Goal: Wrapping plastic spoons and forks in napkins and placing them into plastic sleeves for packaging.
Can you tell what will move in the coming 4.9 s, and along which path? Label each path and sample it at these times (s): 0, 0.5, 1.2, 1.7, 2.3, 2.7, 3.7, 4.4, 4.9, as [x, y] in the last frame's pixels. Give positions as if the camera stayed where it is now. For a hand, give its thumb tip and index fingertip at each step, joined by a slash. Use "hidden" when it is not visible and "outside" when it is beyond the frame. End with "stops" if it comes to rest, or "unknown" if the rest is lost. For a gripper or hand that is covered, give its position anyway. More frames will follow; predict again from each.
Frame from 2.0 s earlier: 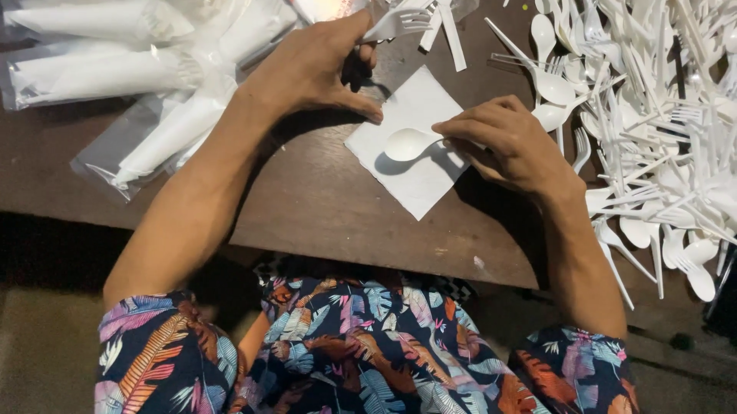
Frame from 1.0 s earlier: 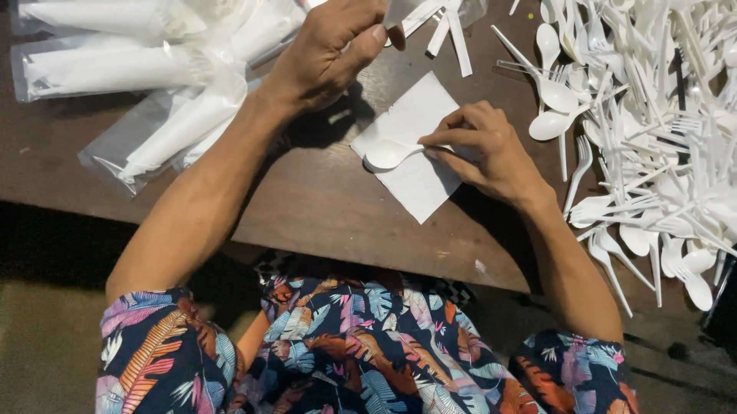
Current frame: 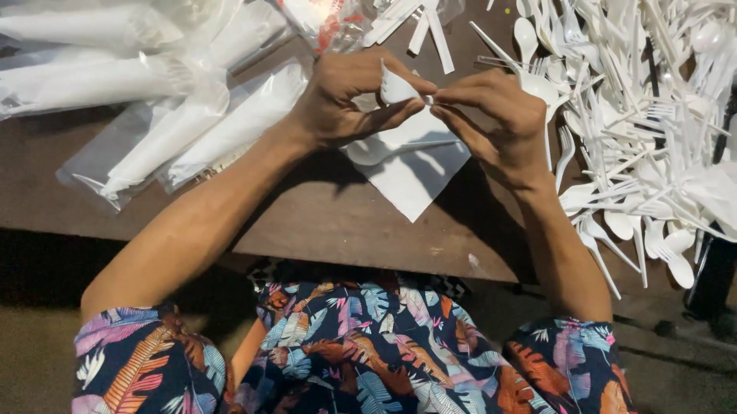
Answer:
white plastic fork: [410, 94] [390, 149] [395, 149] [398, 149] [398, 149] [398, 149] [398, 149] [398, 149] hidden
white paper napkin: [412, 159] [412, 159] [412, 159] [412, 159] [412, 149] [406, 150] [410, 149] [407, 154] [401, 169]
left hand: [422, 109]/[420, 105] [374, 79]/[377, 68] [386, 119]/[386, 99] [402, 120]/[397, 106] [396, 155]/[385, 136] [407, 87]/[409, 77] [402, 95]/[399, 62] [409, 105]/[409, 62] [413, 131]/[398, 124]
right hand: [434, 115]/[440, 96] [429, 153]/[424, 138] [429, 160]/[422, 141] [458, 104]/[455, 93] [419, 86]/[428, 82] [440, 137]/[439, 125] [414, 93]/[415, 71] [435, 114]/[435, 89] [423, 181]/[417, 161]

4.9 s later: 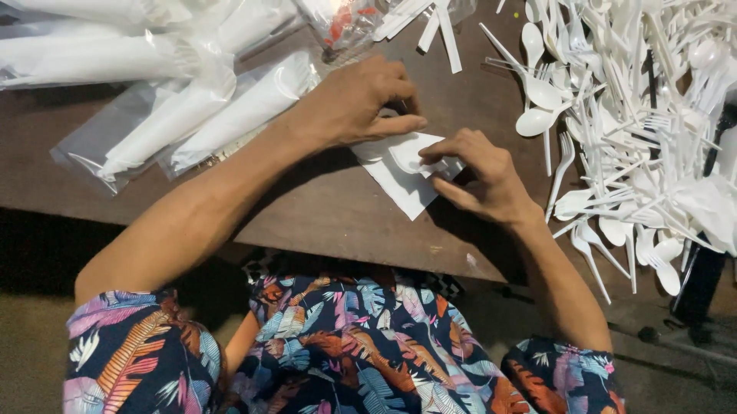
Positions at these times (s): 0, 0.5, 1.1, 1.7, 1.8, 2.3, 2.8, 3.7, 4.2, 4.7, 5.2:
white plastic spoon: hidden hidden hidden hidden hidden hidden [414, 59] [435, 50] hidden hidden hidden
white plastic fork: hidden hidden hidden hidden hidden hidden [415, 63] [431, 54] [453, 39] [490, 17] [462, 27]
white paper napkin: [408, 163] [404, 167] [411, 170] [410, 170] [411, 171] [410, 159] [417, 91] [420, 103] [430, 94] [457, 69] [462, 85]
left hand: [422, 126]/[407, 118] [412, 153]/[401, 130] [409, 154]/[394, 133] [409, 155]/[393, 132] [409, 156]/[393, 131] [430, 122]/[430, 98] [447, 102]/[425, 105] [433, 118]/[419, 108] [430, 112]/[423, 106] [435, 89]/[424, 92] [453, 112]/[465, 100]
right hand: [429, 177]/[425, 156] [422, 193]/[417, 170] [431, 153]/[432, 141] [429, 159]/[430, 142] [428, 162]/[430, 144] [429, 160]/[445, 135] [447, 112]/[453, 104] [433, 135]/[438, 130] [445, 121]/[450, 111] [466, 93]/[475, 89] [441, 112]/[453, 112]

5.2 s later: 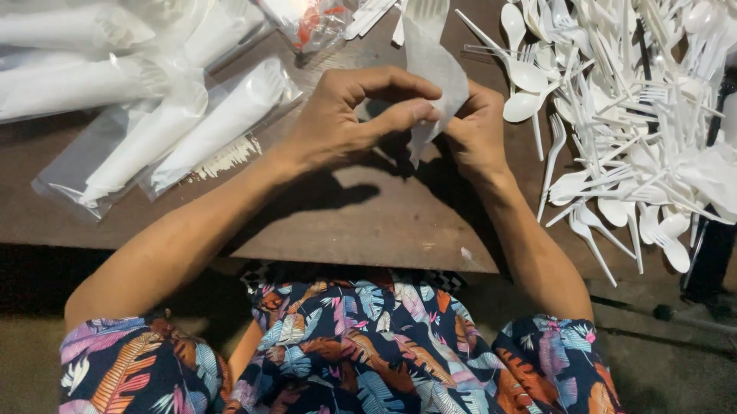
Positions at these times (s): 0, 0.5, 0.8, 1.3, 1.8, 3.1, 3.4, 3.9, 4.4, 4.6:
white plastic fork: [426, 18] [405, 30] [386, 35] hidden hidden [397, 62] [385, 36] hidden hidden hidden
white paper napkin: [435, 78] [427, 99] [414, 102] [378, 46] [363, 40] [402, 96] [394, 82] [403, 61] [410, 98] [420, 123]
left hand: [421, 108]/[435, 95] [426, 118]/[405, 60] [417, 92]/[412, 76] [379, 35]/[365, 46] [348, 2]/[326, 35] [425, 117]/[415, 77] [421, 93]/[404, 55] [410, 80]/[377, 30] [412, 105]/[402, 60] [416, 135]/[417, 93]
right hand: [419, 108]/[432, 106] [412, 129]/[425, 122] [404, 125]/[406, 112] [389, 126]/[398, 111] [420, 97]/[415, 88] [412, 101]/[394, 95] [418, 93]/[405, 104] [398, 105]/[399, 99] [418, 107]/[422, 57] [425, 110]/[432, 63]

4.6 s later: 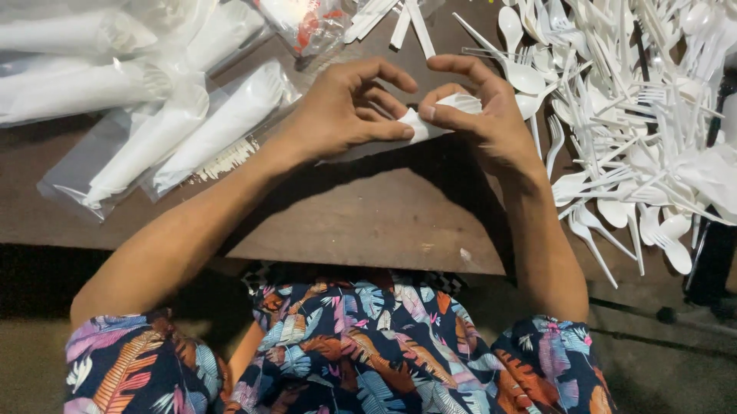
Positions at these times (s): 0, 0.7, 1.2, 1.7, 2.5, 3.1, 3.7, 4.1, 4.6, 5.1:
white paper napkin: [417, 127] [454, 129] [423, 118] [430, 124] stops
clear plastic sleeve: hidden hidden hidden hidden hidden hidden hidden outside outside [328, 21]
red-printed packet of sleeves: [302, 21] [302, 21] [302, 21] outside outside outside outside outside outside outside
left hand: [413, 138]/[413, 97] [437, 136]/[439, 126] [401, 83]/[392, 63] outside outside outside outside outside outside [329, 24]/outside
right hand: [422, 114]/[429, 67] [466, 119]/[465, 113] [448, 133]/[449, 116] [329, 20]/[317, 2] outside outside outside outside outside outside

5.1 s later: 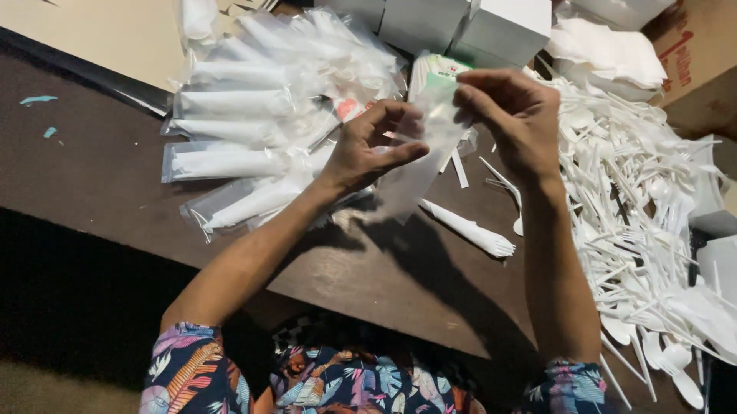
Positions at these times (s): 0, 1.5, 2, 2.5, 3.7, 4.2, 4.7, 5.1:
white paper napkin: [465, 228] [462, 225] [462, 227] [465, 225] [475, 217] [444, 205] [458, 169] [429, 179]
clear plastic sleeve: [421, 149] [402, 185] [400, 191] [397, 193] [383, 213] [389, 220] [396, 203] [409, 190]
left hand: [422, 151]/[417, 119] [417, 171]/[419, 170] [419, 177]/[419, 176] [417, 181]/[418, 180] [418, 211]/[419, 205] [420, 208]/[415, 207] [424, 183]/[421, 184] [424, 175]/[426, 169]
right hand: [461, 94]/[461, 79] [476, 233]/[476, 215] [471, 234]/[477, 230] [478, 235]/[479, 226] [507, 225]/[499, 215] [455, 208]/[455, 195] [487, 169]/[493, 149] [454, 170]/[459, 155]

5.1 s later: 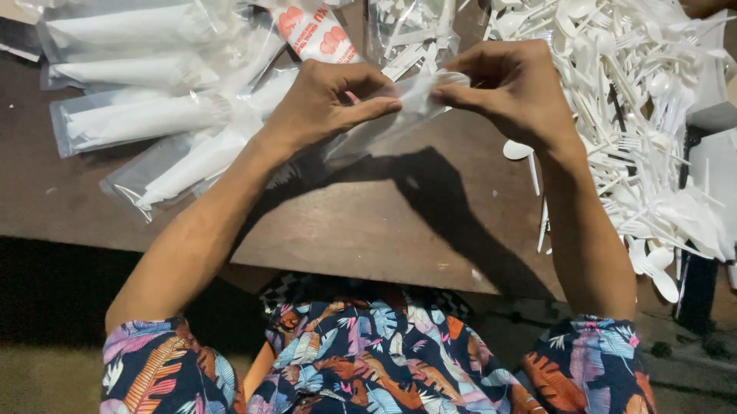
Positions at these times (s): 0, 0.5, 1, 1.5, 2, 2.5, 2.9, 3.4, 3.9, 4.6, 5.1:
white plastic fork: hidden hidden hidden hidden [412, 117] [409, 132] [407, 143] [399, 125] [395, 121] [398, 116] [403, 108]
white paper napkin: [403, 108] [370, 115] [369, 115] [366, 118] [387, 126] [395, 124] [373, 162] [367, 146] [361, 143] [364, 140] [370, 133]
clear plastic sleeve: [380, 127] [359, 122] [358, 122] [362, 125] [378, 124] [387, 119] [370, 160] [365, 144] [362, 138] [364, 136] [368, 128]
paper-wrapped toothpick: hidden hidden hidden hidden hidden hidden hidden [398, 71] [423, 41] [436, 33] [485, 36]
left hand: [395, 106]/[398, 96] [392, 91]/[386, 80] [388, 92]/[381, 73] [395, 113]/[388, 73] [391, 133]/[396, 81] [388, 128]/[389, 87] [401, 139]/[397, 130] [386, 120]/[385, 111] [382, 115]/[389, 88] [383, 113]/[388, 85] [385, 108]/[388, 72]
right hand: [433, 94]/[438, 72] [417, 98]/[421, 84] [408, 100]/[415, 92] [428, 97]/[426, 91] [440, 116]/[438, 79] [450, 100]/[456, 93] [440, 130]/[438, 117] [411, 75]/[393, 58] [420, 52]/[420, 41] [436, 31]/[438, 28] [478, 31]/[471, 21]

